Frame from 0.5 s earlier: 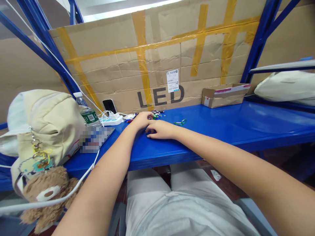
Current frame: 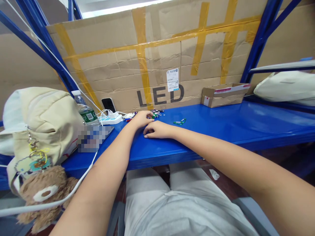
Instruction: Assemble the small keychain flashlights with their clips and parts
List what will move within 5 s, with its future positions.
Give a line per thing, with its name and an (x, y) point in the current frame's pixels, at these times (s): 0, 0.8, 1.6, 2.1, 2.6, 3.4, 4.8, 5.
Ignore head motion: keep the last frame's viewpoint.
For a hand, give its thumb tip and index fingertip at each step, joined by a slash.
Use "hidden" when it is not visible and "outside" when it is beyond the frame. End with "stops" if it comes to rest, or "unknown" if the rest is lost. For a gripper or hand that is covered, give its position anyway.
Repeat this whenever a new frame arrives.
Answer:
green mini flashlight body: (154, 117) (154, 117) (157, 119) (156, 120) (156, 120) (157, 120) (158, 119) (159, 120)
left hand: (152, 120)/(154, 118) (153, 120)/(154, 118) (158, 122)/(160, 119) (158, 122)/(158, 119) (158, 122)/(158, 119) (158, 122)/(158, 119) (159, 123)/(160, 120) (160, 124)/(162, 121)
right hand: (147, 136)/(144, 136) (157, 131)/(156, 129) (159, 117)/(158, 116) (178, 130)/(178, 129) (179, 133)/(178, 133) (163, 126)/(160, 127) (163, 120)/(164, 122) (163, 113)/(165, 116)

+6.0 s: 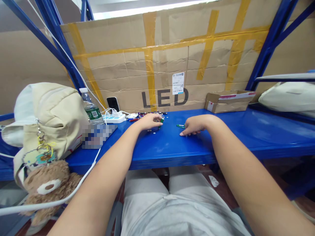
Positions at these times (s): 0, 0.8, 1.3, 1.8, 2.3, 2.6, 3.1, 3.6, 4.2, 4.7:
green mini flashlight body: (161, 121) (167, 116) (170, 115) (169, 117) (167, 116) (168, 117) (165, 115) (165, 116) (163, 118) (162, 113)
green keychain clip: (181, 126) (181, 126) (181, 126) (181, 126) (181, 126) (181, 126) (181, 126) (177, 123) (169, 122) (169, 115)
left hand: (162, 124)/(163, 122) (168, 119)/(168, 120) (168, 116)/(167, 117) (169, 119)/(171, 119) (169, 118)/(170, 118) (167, 119)/(170, 118) (168, 116)/(168, 116) (167, 119)/(167, 121) (169, 120)/(166, 121) (168, 114)/(164, 118)
right hand: (179, 136)/(192, 136) (168, 113)/(172, 118) (170, 111)/(173, 116) (168, 111)/(172, 121) (169, 110)/(171, 120) (168, 115)/(172, 118) (176, 119)/(181, 121) (180, 121)/(181, 123) (168, 117)/(169, 116) (167, 118)/(168, 122)

